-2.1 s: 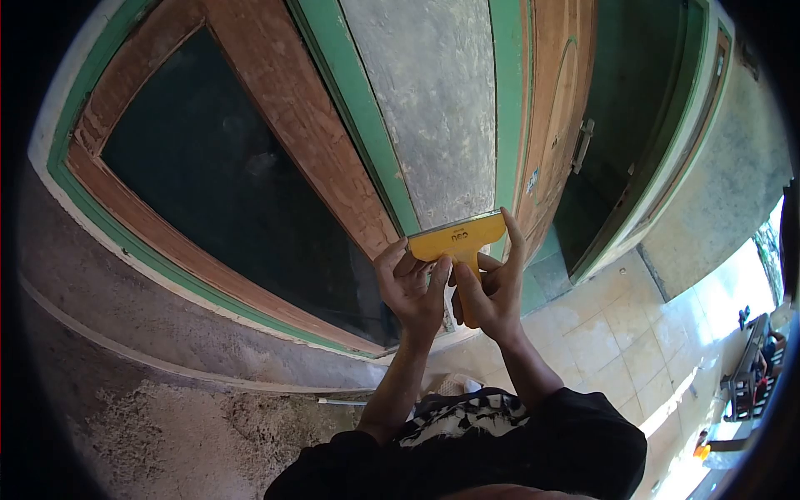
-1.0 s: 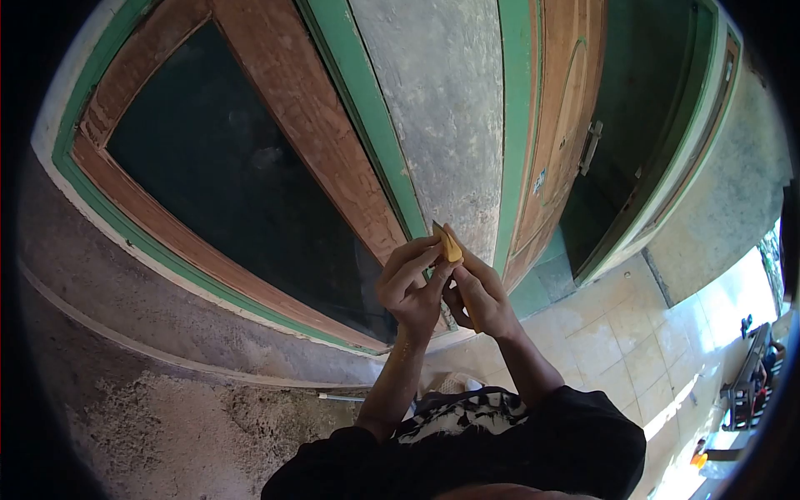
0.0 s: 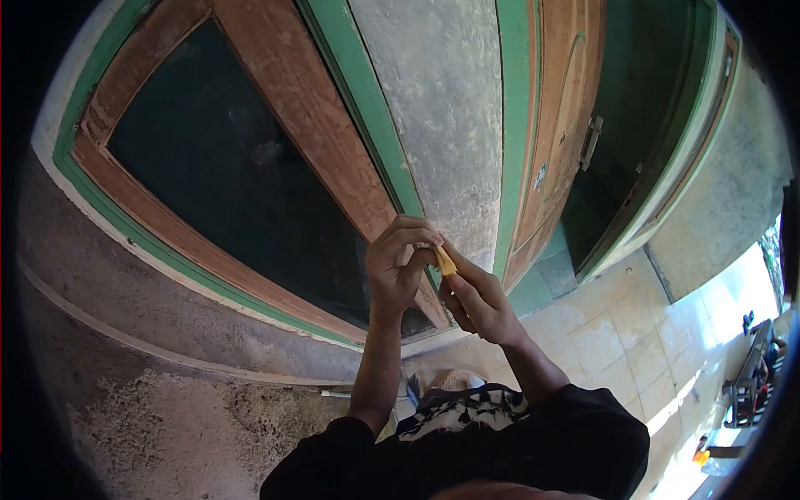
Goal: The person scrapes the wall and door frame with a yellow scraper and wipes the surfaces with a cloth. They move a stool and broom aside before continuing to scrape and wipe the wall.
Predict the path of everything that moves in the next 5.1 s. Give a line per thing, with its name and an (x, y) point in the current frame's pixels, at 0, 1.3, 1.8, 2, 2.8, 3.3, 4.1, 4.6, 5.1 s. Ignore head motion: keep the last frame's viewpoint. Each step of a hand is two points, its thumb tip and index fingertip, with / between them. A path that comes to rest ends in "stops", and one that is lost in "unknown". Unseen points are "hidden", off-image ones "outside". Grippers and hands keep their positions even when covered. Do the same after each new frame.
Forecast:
yellow scraper: (446, 264) (472, 223) (476, 209) (465, 218) (397, 248) (389, 254) (392, 249) (395, 251) (446, 239)
left hand: (434, 245)/(435, 239) (402, 219)/(402, 202) (392, 224)/(394, 212) (395, 225)/(396, 212) (381, 253)/(387, 252) (390, 272)/(387, 265) (396, 299)/(391, 277) (395, 297)/(388, 272) (400, 287)/(391, 259)
right hand: (452, 274)/(438, 240) (457, 236)/(457, 235) (477, 219)/(457, 224) (473, 226)/(450, 239) (402, 249)/(397, 267) (396, 252)/(396, 276) (398, 250)/(395, 269) (401, 252)/(400, 275) (450, 244)/(436, 250)

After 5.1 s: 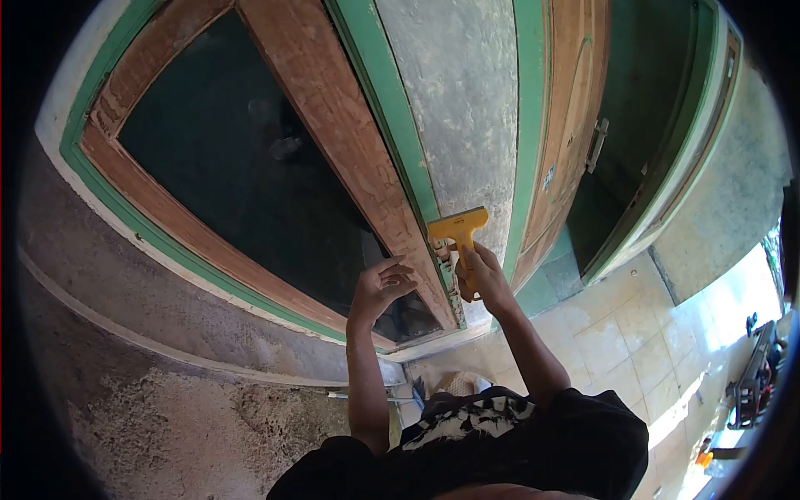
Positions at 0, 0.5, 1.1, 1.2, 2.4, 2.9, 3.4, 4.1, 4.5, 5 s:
yellow scraper: (461, 237) (473, 227) (470, 255) (472, 257) (434, 265) (407, 239) hidden hidden hidden hidden
left hand: (415, 285)/(405, 258) (431, 280)/(425, 256) (429, 257)/(422, 242) (432, 257)/(431, 246) (403, 282)/(394, 261) (381, 272)/(363, 228) unknown
right hand: (466, 242)/(451, 248) (477, 233)/(466, 242) (478, 261)/(465, 276) (480, 266)/(465, 281) (444, 299)/(452, 256) (432, 273)/(424, 229) unknown

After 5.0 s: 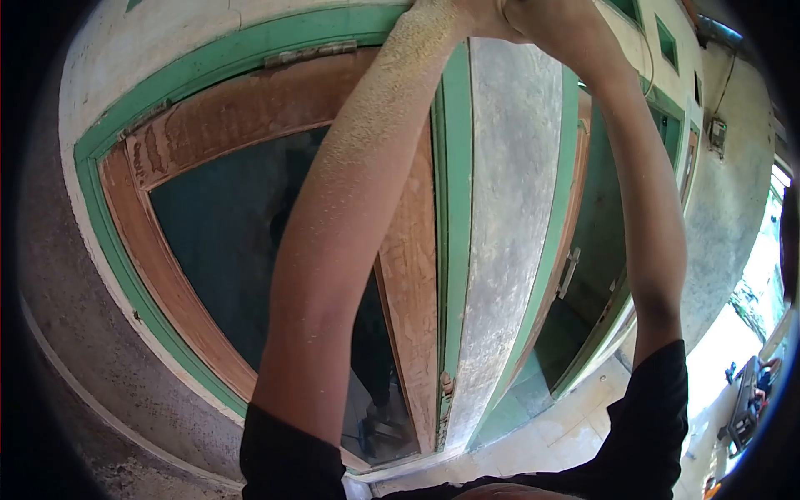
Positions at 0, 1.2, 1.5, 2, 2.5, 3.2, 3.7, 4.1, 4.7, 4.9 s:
yellow scraper: hidden hidden hidden hidden hidden (464, 79) (451, 461) (502, 473) outside outside
left hand: (539, 28)/outside (544, 16)/outside (538, 15)/outside (539, 15)/outside outside (509, 179)/(543, 110) outside outside outside outside
right hand: outside outside outside (517, 1)/outside outside (508, 158)/(510, 147) (458, 474)/(459, 457) (498, 480)/(507, 480) outside outside

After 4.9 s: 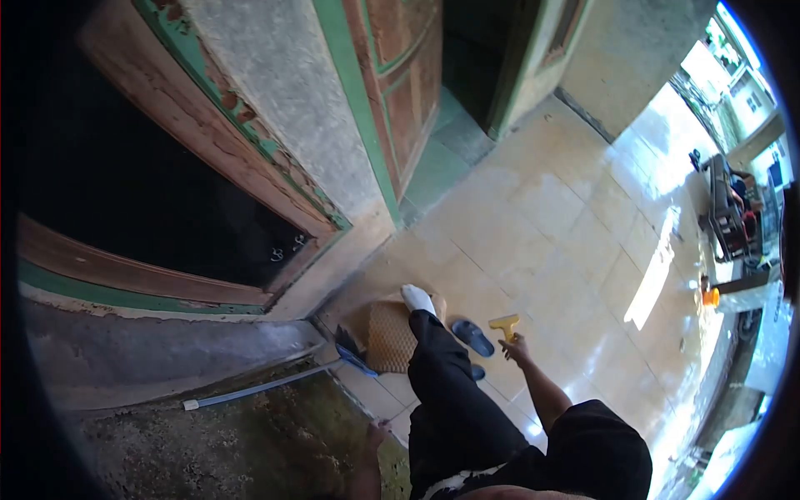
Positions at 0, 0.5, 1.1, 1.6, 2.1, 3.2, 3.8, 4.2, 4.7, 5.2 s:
yellow scraper: (506, 329) (496, 298) (442, 307) (472, 277) (576, 307) (452, 222) (416, 148) (415, 137) (366, 76) hidden
tan woven plastic stool: (398, 335) (398, 335) (410, 325) (421, 296) (399, 288) stops
left hand: (392, 424)/(391, 421) (380, 389)/(372, 384) (395, 360)/(370, 359) (410, 337)/(398, 331) (469, 429)/(467, 427) (378, 396)/(382, 394) (254, 313)/(262, 314) (250, 304)/(256, 306) (208, 280)/(208, 273) unknown
right hand: (497, 339)/(504, 340) (486, 310)/(494, 312) (438, 314)/(443, 315) (471, 285)/(474, 285) (583, 321)/(582, 319) (468, 231)/(466, 235) (432, 164)/(434, 171) (430, 140)/(438, 146) (394, 75)/(401, 75) unknown

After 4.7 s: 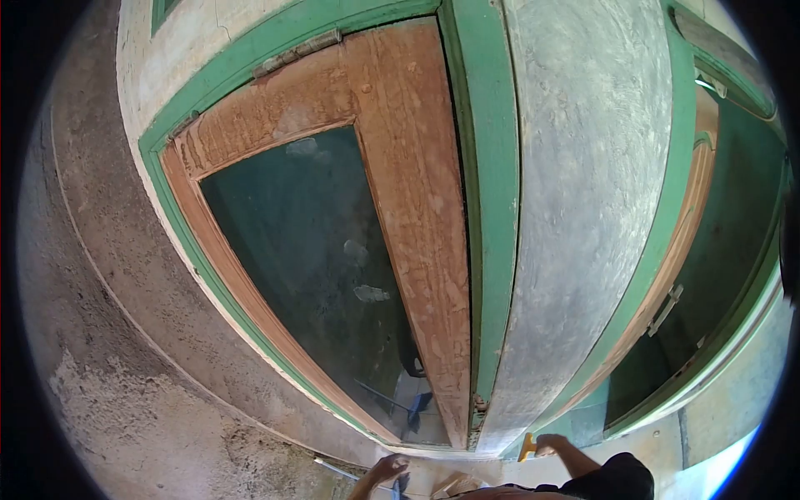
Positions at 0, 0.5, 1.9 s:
yellow scraper: (530, 446) (611, 369) hidden
left hand: (407, 465)/(407, 459) (417, 439)/(429, 426) outside
right hand: (537, 458)/(541, 455) (630, 398)/(619, 365) unknown

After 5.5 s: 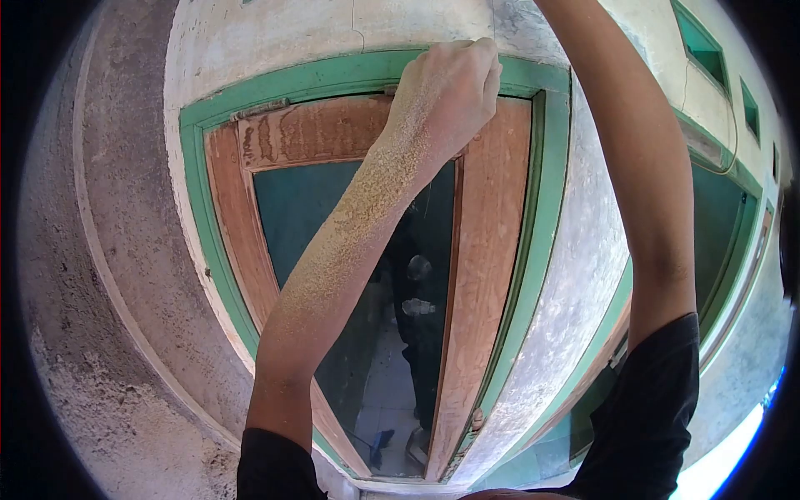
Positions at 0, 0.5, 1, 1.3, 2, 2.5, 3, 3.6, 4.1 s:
yellow scraper: hidden hidden hidden (642, 49) (652, 77) (621, 67) (589, 41) (575, 53) (588, 53)

